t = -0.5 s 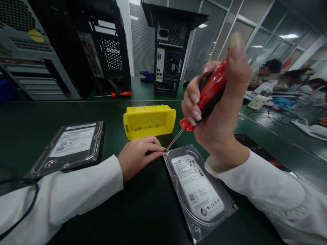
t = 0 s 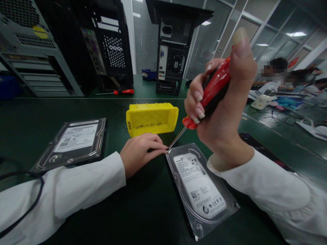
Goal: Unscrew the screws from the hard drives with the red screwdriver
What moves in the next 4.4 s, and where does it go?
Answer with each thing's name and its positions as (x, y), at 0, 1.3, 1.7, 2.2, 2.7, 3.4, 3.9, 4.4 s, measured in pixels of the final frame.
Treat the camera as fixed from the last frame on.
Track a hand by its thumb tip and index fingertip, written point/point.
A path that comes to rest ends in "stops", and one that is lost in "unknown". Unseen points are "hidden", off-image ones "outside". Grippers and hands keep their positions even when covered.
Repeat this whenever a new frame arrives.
large red and black screwdriver: (205, 101) (191, 104) (194, 102) (201, 99) (201, 99) (196, 99) (185, 100) (186, 102)
right hand: (250, 31)/(211, 75) (217, 43)/(191, 77) (243, 28)/(197, 79) (224, 59)/(200, 76) (232, 44)/(202, 75) (238, 32)/(197, 77) (215, 50)/(177, 65) (220, 30)/(175, 73)

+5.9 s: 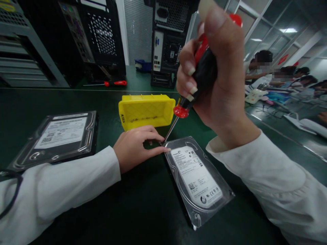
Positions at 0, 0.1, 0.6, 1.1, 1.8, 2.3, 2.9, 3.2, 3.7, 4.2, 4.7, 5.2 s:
large red and black screwdriver: (196, 85) (196, 84) (191, 84) (192, 82) (194, 81) (189, 82) (191, 83) (191, 82) (193, 82) (189, 82) (185, 80) (184, 79)
left hand: (168, 150)/(164, 142) (171, 158)/(167, 139) (170, 166)/(170, 141) (171, 166)/(170, 141) (170, 166)/(170, 141) (170, 166)/(170, 141) (165, 146)/(164, 143) (162, 145)/(165, 144) stops

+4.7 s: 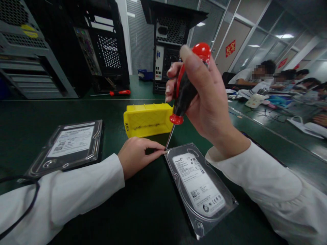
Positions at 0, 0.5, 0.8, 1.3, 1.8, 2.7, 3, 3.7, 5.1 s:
large red and black screwdriver: (183, 97) (182, 97) (185, 98) (181, 98) (188, 99) (184, 97) (181, 97) (183, 97) (225, 151)
left hand: (164, 152)/(166, 150) (164, 152)/(166, 150) (165, 152)/(165, 150) (165, 151)/(166, 150) (166, 152)/(166, 149) (165, 158)/(170, 145) (165, 158)/(169, 145) (165, 158)/(169, 145) (192, 222)/(167, 136)
right hand: (190, 58)/(192, 60) (216, 35)/(179, 36) (208, 47)/(194, 53) (208, 43)/(176, 31) (190, 58)/(195, 56) (202, 46)/(186, 48) (198, 50)/(184, 56) (196, 51)/(186, 56) (212, 146)/(206, 130)

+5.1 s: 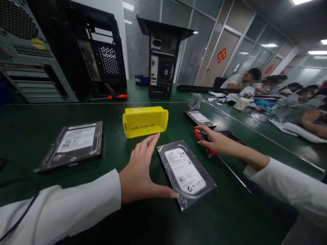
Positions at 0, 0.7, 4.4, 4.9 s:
left hand: (176, 196)/(159, 133) (185, 236)/(158, 146) unknown
right hand: (198, 142)/(194, 129) (212, 192)/(196, 142) (200, 115)/(200, 112) unknown

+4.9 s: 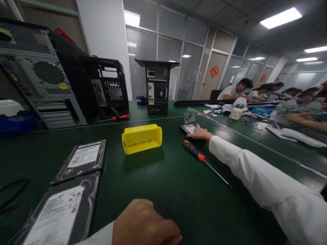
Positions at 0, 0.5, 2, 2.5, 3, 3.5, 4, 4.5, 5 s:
hard drive with rectangular white label: (194, 129) (194, 126) (171, 181) (171, 188) stops
small metal cylindrical part: hidden hidden (179, 123) (179, 123) (183, 121) (187, 119) (189, 118) (190, 120) hidden
left hand: (171, 233)/(171, 244) (157, 174)/(158, 180) (169, 198)/(151, 157) (157, 177)/(156, 154) (151, 179)/(158, 156) (155, 185)/(159, 157) (153, 189)/(159, 157) (152, 185)/(161, 158) (147, 183)/(163, 159)

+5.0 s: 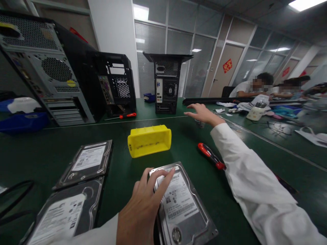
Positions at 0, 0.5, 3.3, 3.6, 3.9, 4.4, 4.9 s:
left hand: (155, 195)/(175, 170) (159, 178)/(152, 137) (156, 176)/(143, 187) (155, 173)/(144, 185) (154, 169)/(145, 182) (154, 166)/(149, 176) (150, 166)/(151, 177)
right hand: (187, 114)/(188, 109) (171, 138)/(168, 129) (166, 148)/(167, 142) unknown

